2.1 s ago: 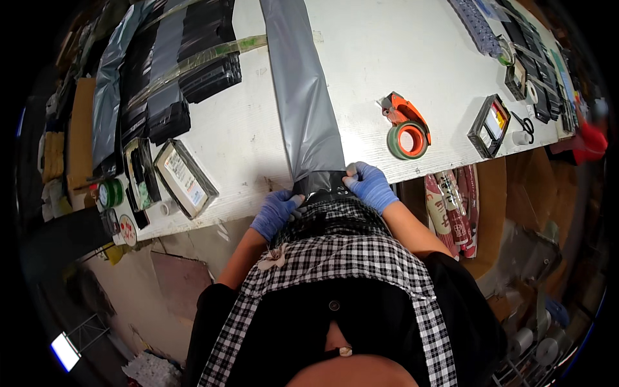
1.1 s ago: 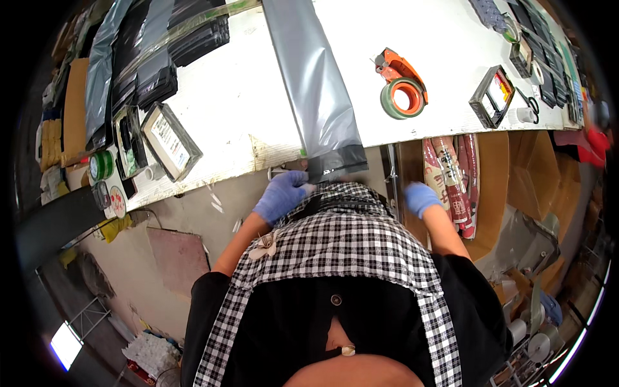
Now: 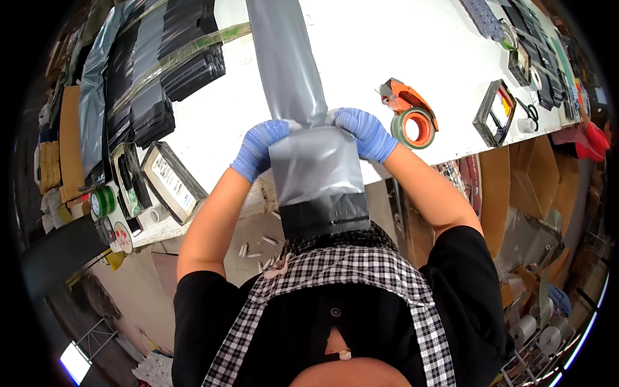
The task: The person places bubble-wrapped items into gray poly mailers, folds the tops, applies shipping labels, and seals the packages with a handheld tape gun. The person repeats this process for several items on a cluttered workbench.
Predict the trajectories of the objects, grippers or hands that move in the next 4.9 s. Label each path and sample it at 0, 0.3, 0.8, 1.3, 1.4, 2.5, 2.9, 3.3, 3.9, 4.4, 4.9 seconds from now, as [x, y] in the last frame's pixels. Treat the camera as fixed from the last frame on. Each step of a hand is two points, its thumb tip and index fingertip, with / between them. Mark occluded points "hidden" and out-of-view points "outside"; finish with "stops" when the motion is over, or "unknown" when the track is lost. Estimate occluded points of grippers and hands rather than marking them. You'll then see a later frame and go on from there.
gray poly mailer: [302, 111] [301, 143] [301, 132] [298, 124] [294, 127] [280, 139] stops
white shipping label: [173, 182] [173, 182] [173, 182] [173, 182] [173, 182] [259, 169] [314, 156] [326, 157] [313, 198] [298, 188] [375, 69]
label backing paper: hidden hidden hidden hidden hidden hidden hidden hidden hidden [279, 182] [251, 245]
left hand: [290, 141]/[295, 133] [291, 189]/[292, 175] [285, 147]/[262, 135] [322, 204]/[295, 166] [322, 223]/[299, 185] [252, 214]/[248, 207] [287, 211]/[284, 198] [291, 207]/[290, 201] [301, 206]/[300, 199] [305, 197]/[302, 198] [228, 248]/[223, 248]
right hand: [337, 133]/[328, 128] [341, 173]/[338, 154] [330, 132]/[342, 116] [319, 162]/[337, 119] [316, 169]/[327, 125] [288, 196]/[280, 178] [306, 181]/[302, 157] [316, 187]/[310, 156] [310, 210]/[300, 188] [317, 196]/[307, 185] [399, 69]/[393, 66]

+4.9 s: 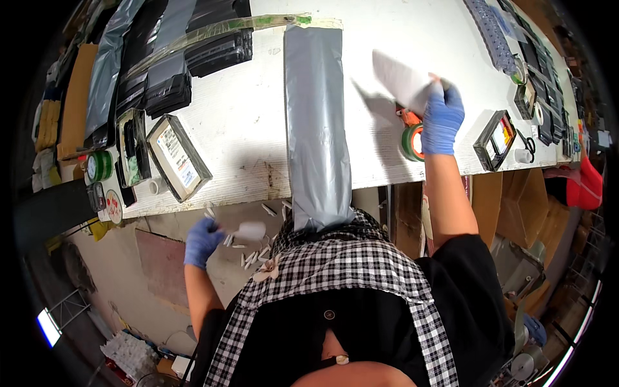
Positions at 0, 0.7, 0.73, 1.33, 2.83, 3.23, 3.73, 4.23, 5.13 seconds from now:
gray poly mailer: [317, 126] [318, 126] [317, 131] [310, 146] [305, 157] [293, 154] [289, 166] [264, 160] outside
white shipping label: [404, 82] [322, 68] [324, 73] [318, 100] hidden hidden hidden [289, 85] [357, 6]
orange tape gun: [413, 135] [413, 135] [413, 135] [416, 143] [340, 202] [297, 195] [343, 214] [385, 171] [397, 118]
left hand: [222, 231]/[217, 230] [317, 217]/[312, 213] [316, 215]/[310, 214] [256, 200]/[252, 190] [277, 192]/[307, 196] [283, 209]/[252, 185] [276, 210]/[272, 193] [230, 182]/[270, 174] [330, 112]/[332, 71]
right hand: [422, 87]/[417, 83] [304, 93]/[321, 58] [305, 116]/[321, 77] [418, 155]/[429, 142] [347, 217]/[338, 188] [312, 210]/[298, 174] [361, 230]/[344, 204] [392, 170]/[380, 146] [314, 151]/[308, 119]

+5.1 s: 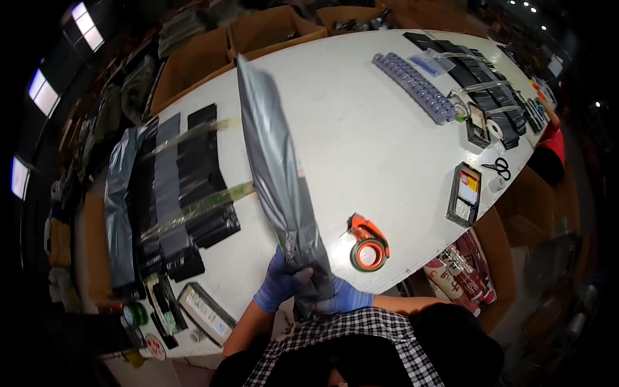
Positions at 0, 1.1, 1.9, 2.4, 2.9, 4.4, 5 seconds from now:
long bubble-wrapped item: [410, 89] [405, 114] [311, 225] [255, 262] [375, 224] [367, 295] [372, 293]
gray poly mailer: [167, 179] [167, 179] [184, 176] [159, 186] [187, 102] [299, 176] [302, 173]
left hand: [310, 272]/[300, 236] [258, 245]/[251, 238] [177, 242]/[175, 239] [104, 177]/[104, 172] [210, 89]/[208, 63] [324, 243]/[330, 240] [326, 258]/[314, 247]
right hand: [309, 300]/[298, 274] [406, 133]/[409, 129] [332, 280]/[338, 254] [297, 294]/[288, 264] [401, 276]/[404, 241] [413, 341]/[412, 316] [401, 344]/[404, 310]

